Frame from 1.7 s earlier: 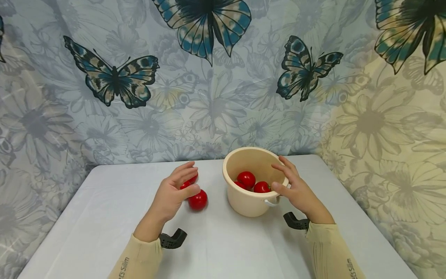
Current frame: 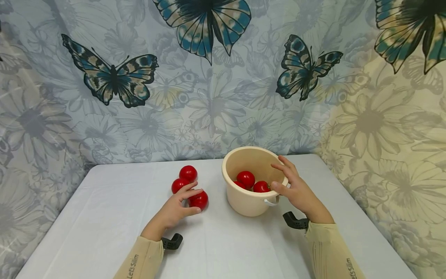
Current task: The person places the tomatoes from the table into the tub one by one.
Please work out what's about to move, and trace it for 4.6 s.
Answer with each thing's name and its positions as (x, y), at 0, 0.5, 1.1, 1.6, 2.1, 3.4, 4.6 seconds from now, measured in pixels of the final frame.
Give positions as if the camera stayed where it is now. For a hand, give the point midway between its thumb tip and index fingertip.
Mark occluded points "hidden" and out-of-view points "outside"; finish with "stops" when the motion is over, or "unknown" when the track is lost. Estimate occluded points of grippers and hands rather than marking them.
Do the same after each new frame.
red tomato: (199, 200) (204, 206) (210, 212) (210, 214) (209, 213) (206, 208) (206, 171)
left hand: (208, 201) (215, 208) (221, 214) (221, 217) (219, 214) (216, 208) (215, 167)

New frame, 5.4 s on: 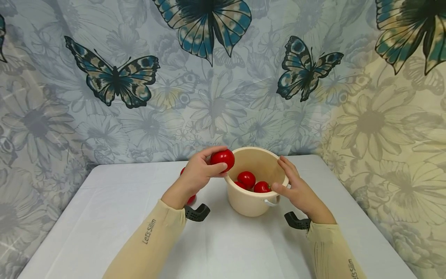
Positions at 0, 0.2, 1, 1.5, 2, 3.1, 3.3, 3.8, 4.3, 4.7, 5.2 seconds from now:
red tomato: (222, 160) (226, 159) (238, 161) (250, 189) stops
left hand: (233, 156) (237, 156) (249, 159) (247, 157) (245, 157) (236, 163) (232, 174) (196, 186) (177, 188) (174, 192) (174, 197)

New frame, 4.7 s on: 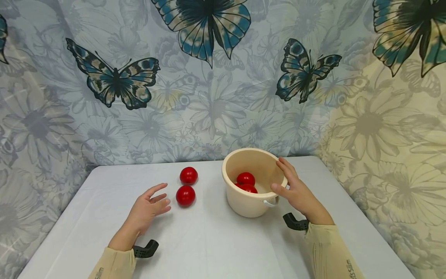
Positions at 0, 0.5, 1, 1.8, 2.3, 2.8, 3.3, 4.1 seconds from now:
red tomato: (185, 196) (185, 196) (185, 196) (189, 196) (194, 200) (199, 204) (200, 204) (199, 177)
left hand: (173, 193) (174, 198) (182, 194) (194, 192) unknown

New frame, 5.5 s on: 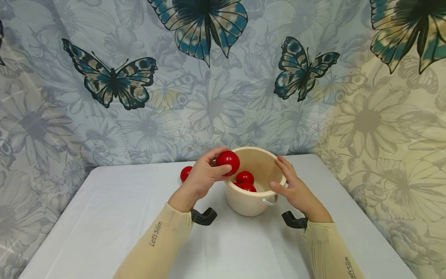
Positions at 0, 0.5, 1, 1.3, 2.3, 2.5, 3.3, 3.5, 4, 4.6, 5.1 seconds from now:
red tomato: (228, 163) (238, 167) (245, 171) (262, 182) stops
left hand: (236, 157) (248, 163) (255, 167) (253, 168) (232, 171) (219, 175) (175, 189) (170, 191) (172, 192) (185, 181) (192, 173)

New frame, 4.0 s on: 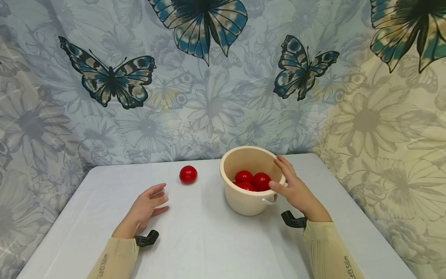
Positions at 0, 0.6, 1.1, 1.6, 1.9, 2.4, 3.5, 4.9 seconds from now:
red tomato: (188, 174) (188, 174) (188, 174) (190, 174) (191, 176) (194, 181) (193, 163) (232, 151)
left hand: (171, 192) (184, 180) (192, 173) (199, 172) (200, 174) (202, 179) (195, 160) (238, 149)

